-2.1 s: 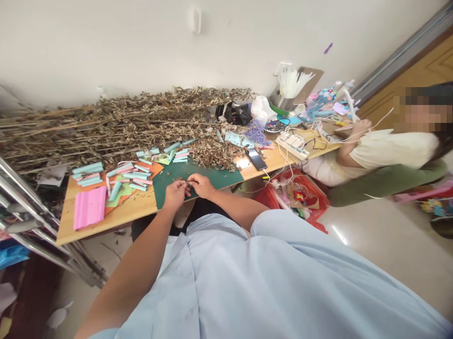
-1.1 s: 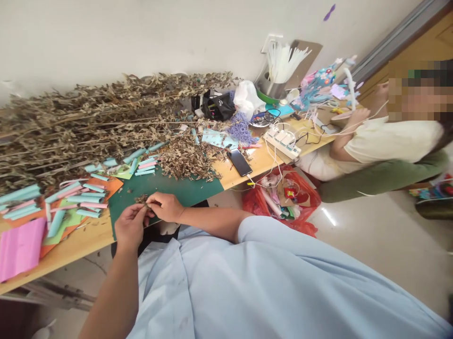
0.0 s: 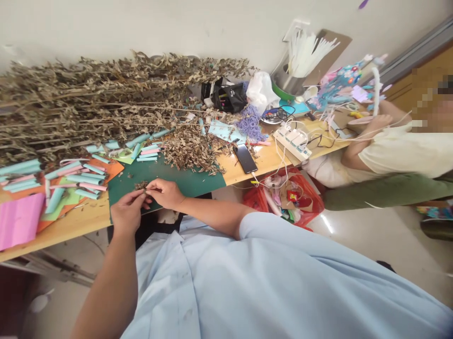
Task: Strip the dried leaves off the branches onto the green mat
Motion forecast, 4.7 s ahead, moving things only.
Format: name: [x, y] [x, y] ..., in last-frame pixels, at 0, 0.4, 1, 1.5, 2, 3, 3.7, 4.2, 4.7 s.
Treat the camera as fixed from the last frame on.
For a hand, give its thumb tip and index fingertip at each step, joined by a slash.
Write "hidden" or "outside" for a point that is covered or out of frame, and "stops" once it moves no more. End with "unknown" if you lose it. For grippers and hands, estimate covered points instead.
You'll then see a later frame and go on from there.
left hand: [147, 194]/[145, 190] [148, 195]/[146, 193] [150, 195]/[146, 193] [150, 196]/[151, 196] stops
right hand: [148, 192]/[147, 190] [150, 194]/[147, 190] [150, 191]/[149, 187] [152, 194]/[153, 191] [153, 191]/[156, 189] [152, 196]/[148, 195] [153, 194]/[152, 193] [153, 195]/[151, 190] [151, 190]/[154, 187]

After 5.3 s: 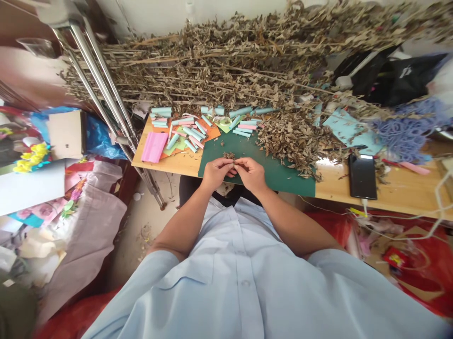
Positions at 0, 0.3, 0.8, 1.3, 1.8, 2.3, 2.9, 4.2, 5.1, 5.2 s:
left hand: [235, 164]/[234, 163] [234, 163]/[234, 163] [234, 165]/[235, 163] [234, 165]/[232, 164] [234, 165]/[235, 163] [234, 164]/[234, 164] [233, 164]/[231, 163] [224, 159]/[234, 151] [223, 162]/[225, 151] [222, 162]/[225, 151]
right hand: [236, 165]/[235, 162] [235, 166]/[235, 162] [237, 165]/[236, 164] [239, 162]/[241, 158] [236, 164]/[237, 160] [236, 165]/[236, 161] [239, 162]/[240, 159] [237, 159]/[230, 157] [242, 159]/[238, 150] [242, 158]/[239, 153]

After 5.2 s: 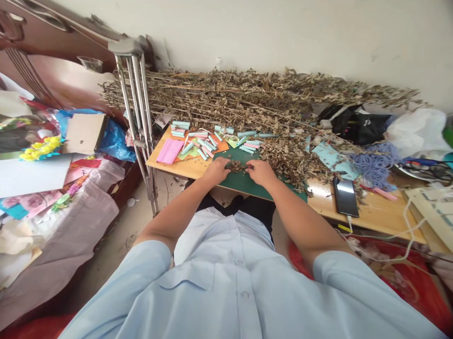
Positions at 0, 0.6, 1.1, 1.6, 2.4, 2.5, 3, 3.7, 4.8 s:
sprig of dried leaves: hidden hidden hidden hidden [300, 144] [302, 142] [265, 171] [260, 172] [253, 176]
left hand: [229, 171]/[232, 162] [214, 151]/[233, 152] [222, 154]/[236, 145] [231, 170]/[232, 169] [249, 179]/[249, 180] [251, 178]/[250, 180] [252, 175]/[252, 173] [253, 176]/[255, 174] [248, 171]/[247, 174]
right hand: [246, 170]/[244, 165] [237, 168]/[236, 156] [226, 156]/[230, 138] [267, 156]/[271, 144] [302, 146]/[301, 140] [305, 145]/[304, 139] [269, 171]/[269, 163] [262, 165]/[257, 159] [260, 179]/[257, 173]

